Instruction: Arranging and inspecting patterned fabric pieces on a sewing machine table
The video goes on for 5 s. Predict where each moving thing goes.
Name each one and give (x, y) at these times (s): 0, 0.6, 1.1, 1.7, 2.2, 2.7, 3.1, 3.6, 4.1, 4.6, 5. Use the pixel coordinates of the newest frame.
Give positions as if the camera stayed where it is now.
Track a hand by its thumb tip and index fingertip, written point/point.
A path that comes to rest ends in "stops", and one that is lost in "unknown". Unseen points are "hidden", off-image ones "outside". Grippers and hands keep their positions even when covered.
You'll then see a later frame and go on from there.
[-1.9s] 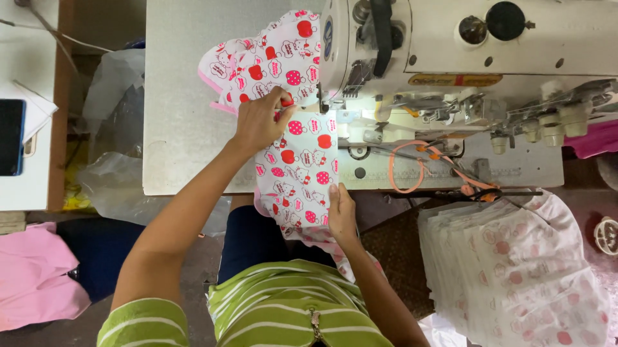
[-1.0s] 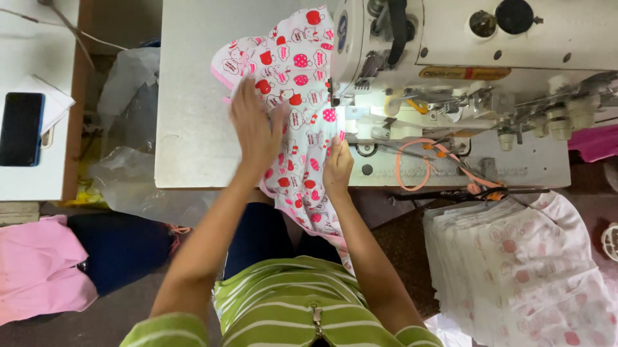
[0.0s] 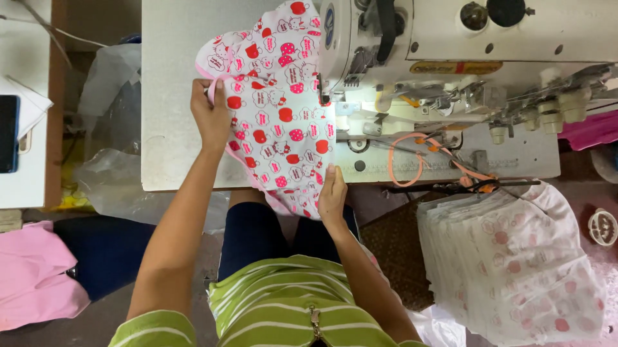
white fabric piece with red and pink print: (280, 130) (289, 125) (284, 131) (280, 94) (276, 75) (277, 83) stops
white fabric piece with red and pink print: hidden hidden (383, 275) (383, 275) (349, 215) (371, 243) (318, 193) (323, 204) (333, 207) (320, 192) (322, 223)
left hand: (215, 83)/(215, 88) (280, 178)/(253, 148) (235, 152)/(234, 158) (233, 95)/(231, 101) (226, 88)/(212, 71) (321, 182)/(322, 168) (286, 161)/(278, 147) (320, 137)/(318, 150) (330, 168)/(321, 170) (297, 130)/(290, 129) (304, 148)/(301, 142)
right hand: (332, 167)/(325, 184) (332, 137)/(325, 152) (334, 189)/(325, 203) (335, 173)/(328, 192) (361, 217)/(368, 202) (445, 285)/(420, 267) (344, 171)/(349, 162) (342, 166)/(338, 166) (344, 165)/(340, 166) (352, 160)/(347, 163) (349, 222)/(333, 229)

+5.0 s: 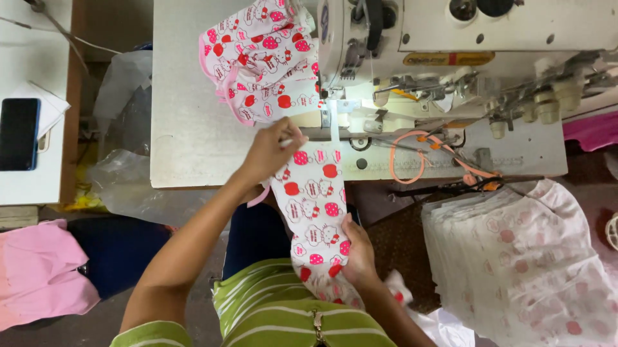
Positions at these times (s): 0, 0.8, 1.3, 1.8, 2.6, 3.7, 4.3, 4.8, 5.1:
white fabric piece with red and pink print: (314, 207) (303, 165) (302, 141) (299, 115) (279, 141) (284, 139) (279, 106) (270, 74) (260, 69)
left hand: (303, 142)/(299, 136) (296, 99)/(290, 89) (291, 50)/(286, 44) unknown
right hand: (346, 213)/(330, 221) (336, 175)/(331, 191) (330, 152)/(329, 170) (329, 154)/(323, 168) (330, 148)/(322, 164) (331, 188)/(323, 203) (339, 181)/(333, 202) (333, 129)/(325, 147) (371, 224)/(368, 227)

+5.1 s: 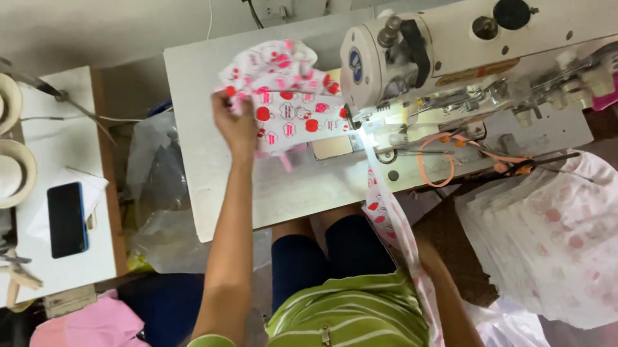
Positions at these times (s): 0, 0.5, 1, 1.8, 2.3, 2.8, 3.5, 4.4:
white fabric piece with red and pink print: (290, 106) (307, 115) stops
white fabric piece with red and pink print: (394, 231) (426, 206) (383, 239) (341, 204) (377, 204) (357, 184) (369, 198) (352, 192)
left hand: (249, 99)/(237, 96) (306, 137)/(308, 141) (371, 205)/(361, 210) (302, 133)/(304, 133) (316, 150)/(308, 150) (344, 144)/(335, 152) (334, 147)/(327, 145) (328, 125)/(320, 118)
right hand: (416, 227)/(413, 230) (424, 252)/(415, 251) (433, 270)/(431, 260) (445, 303)/(448, 310) (443, 289)/(448, 272) (375, 162)/(371, 166) (394, 192)/(368, 198) (383, 187)/(380, 203)

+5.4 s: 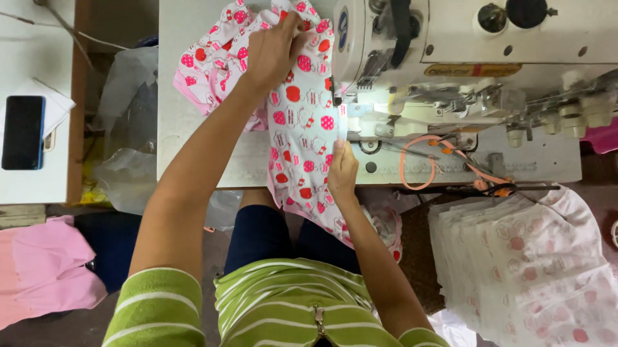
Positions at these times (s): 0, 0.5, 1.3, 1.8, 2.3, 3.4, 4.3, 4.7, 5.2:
white fabric piece with red and pink print: (304, 140) (297, 155) (290, 137) (297, 137) (294, 147) (283, 91) (273, 91) stops
white fabric piece with red and pink print: hidden (372, 233) (372, 233) (372, 233) (372, 233) (372, 233) (316, 192) (302, 177) (306, 220)
left hand: (304, 31)/(298, 30) (249, 169)/(246, 166) (236, 86)/(233, 89) (284, 172)/(251, 143) (238, 157)/(236, 163) (240, 63)/(234, 57) (295, 154)/(297, 152) (288, 123)/(288, 114) (288, 132)/(289, 128)
right hand: (340, 143)/(338, 160) (342, 143)/(333, 156) (342, 170)/(335, 184) (343, 135)/(336, 149) (347, 196)/(336, 208) (392, 186)/(384, 182) (345, 182)/(348, 171) (340, 160)/(340, 159) (340, 214)/(321, 224)

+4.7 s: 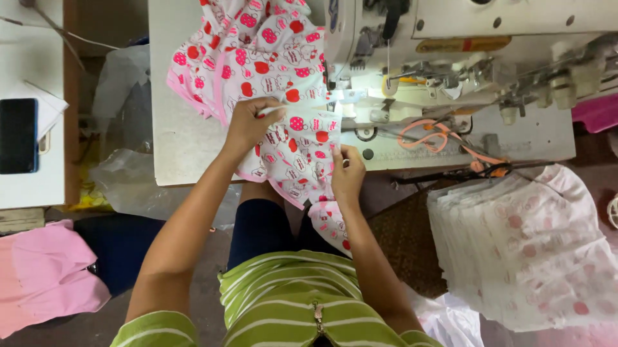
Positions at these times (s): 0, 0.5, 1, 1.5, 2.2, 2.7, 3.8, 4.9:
white fabric piece with red and pink print: (301, 164) (308, 202) (312, 181) (308, 152) (298, 117) (297, 130) (299, 128) (290, 148)
left hand: (284, 114)/(283, 104) (285, 122)/(286, 118) (297, 120)/(293, 106) (293, 82)/(287, 70) (269, 2)/outside (262, 154)/(255, 149) (257, 129)/(248, 126) (238, 143)/(243, 140)
right hand: (338, 148)/(337, 148) (340, 199)/(322, 210) (345, 182)/(334, 195) (341, 154)/(338, 171) (332, 146)/(329, 163) (338, 137)/(333, 155) (339, 119)/(334, 139) (334, 125)/(327, 136)

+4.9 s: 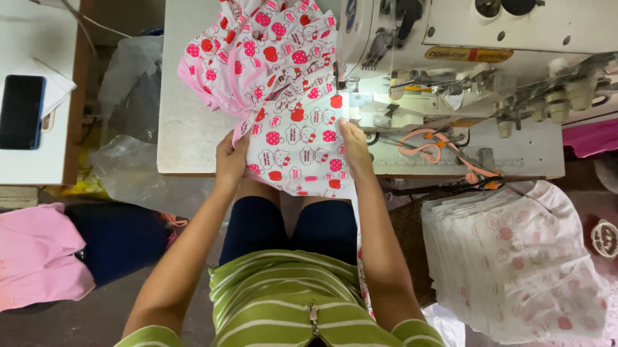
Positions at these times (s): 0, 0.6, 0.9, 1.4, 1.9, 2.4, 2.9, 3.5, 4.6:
white fabric piece with red and pink print: (297, 140) (294, 123) (296, 100) (289, 73) (289, 52) (284, 65) stops
white fabric piece with red and pink print: hidden hidden hidden (354, 221) (354, 221) (379, 208) (306, 193) (313, 171) (321, 169)
left hand: (245, 133)/(250, 130) (238, 100)/(243, 108) (241, 62)/(232, 82) (238, 9)/(232, 29) (232, 5)/(225, 6) (382, 186)/(372, 163) (294, 174)/(287, 175) (300, 112)/(298, 113) (318, 113)/(309, 114)
right hand: (341, 123)/(332, 133) (339, 165)/(331, 179) (338, 176)/(337, 190) (337, 172)/(335, 188) (348, 142)/(340, 145) (378, 258)/(378, 261) (340, 204)/(337, 190) (347, 206)/(353, 205) (349, 161)/(343, 171)

